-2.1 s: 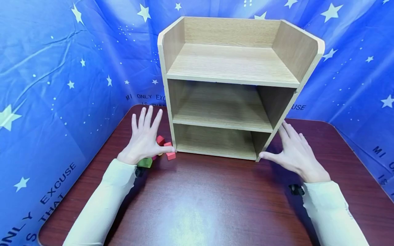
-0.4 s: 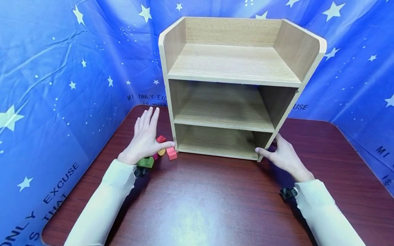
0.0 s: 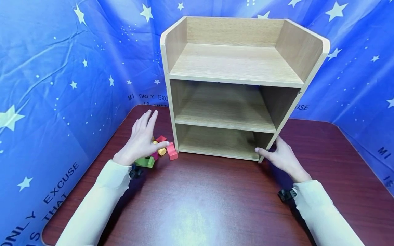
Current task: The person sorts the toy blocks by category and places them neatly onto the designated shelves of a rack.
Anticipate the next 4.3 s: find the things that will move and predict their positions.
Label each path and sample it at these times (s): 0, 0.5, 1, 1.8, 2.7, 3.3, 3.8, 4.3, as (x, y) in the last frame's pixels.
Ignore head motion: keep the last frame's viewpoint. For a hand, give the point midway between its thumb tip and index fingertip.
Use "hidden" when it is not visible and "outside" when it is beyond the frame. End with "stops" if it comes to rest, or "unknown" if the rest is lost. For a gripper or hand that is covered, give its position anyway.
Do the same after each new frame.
left hand: (164, 128) (163, 129) (157, 131) (154, 132) (150, 135) (149, 135) (149, 135) (153, 136)

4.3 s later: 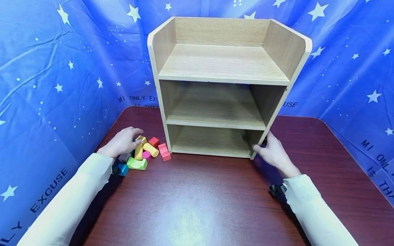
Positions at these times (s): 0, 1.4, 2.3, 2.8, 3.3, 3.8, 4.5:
yellow cube block: (142, 140) (143, 139) (143, 138) (142, 136) (141, 135) (141, 137) (151, 138)
left hand: (144, 137) (146, 140) (146, 139) (145, 137) (144, 137) (145, 140) (153, 140)

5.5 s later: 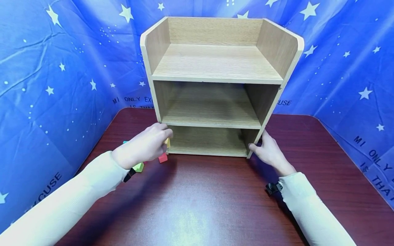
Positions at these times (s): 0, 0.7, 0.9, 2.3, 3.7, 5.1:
yellow cube block: (167, 142) (178, 140) (182, 138) (223, 110) (260, 68) (264, 64)
left hand: (168, 143) (179, 139) (184, 138) (226, 110) (263, 63) (272, 61)

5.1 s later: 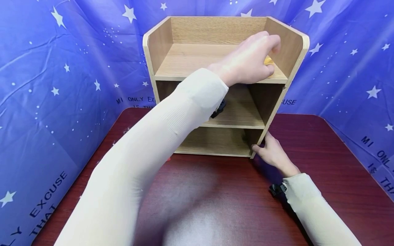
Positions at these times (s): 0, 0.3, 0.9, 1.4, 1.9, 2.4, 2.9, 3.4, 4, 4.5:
left hand: (276, 59) (278, 60) (269, 78) (253, 91) (240, 106) (222, 115) (205, 127) (188, 133) (170, 137) (159, 139)

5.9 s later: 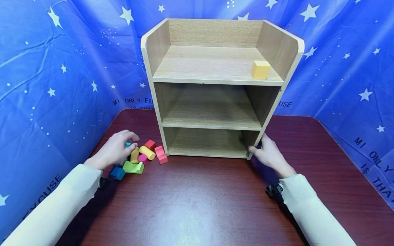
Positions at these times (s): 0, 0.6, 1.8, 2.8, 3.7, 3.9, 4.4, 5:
left hand: (139, 143) (146, 142) (154, 143) (155, 145) (155, 145) (155, 144) (153, 141) (154, 140)

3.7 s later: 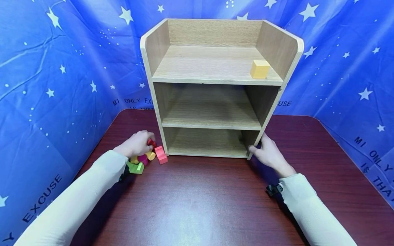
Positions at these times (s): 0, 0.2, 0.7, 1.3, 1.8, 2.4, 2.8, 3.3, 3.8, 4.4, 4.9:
red cube block: (151, 144) (151, 143) (150, 141) (151, 139) (152, 139) (151, 141) (153, 143) (160, 144) (166, 145) (173, 141) (178, 134)
left hand: (155, 145) (154, 144) (153, 141) (154, 140) (155, 141) (154, 145) (157, 147) (161, 147) (170, 149) (176, 143) (180, 136)

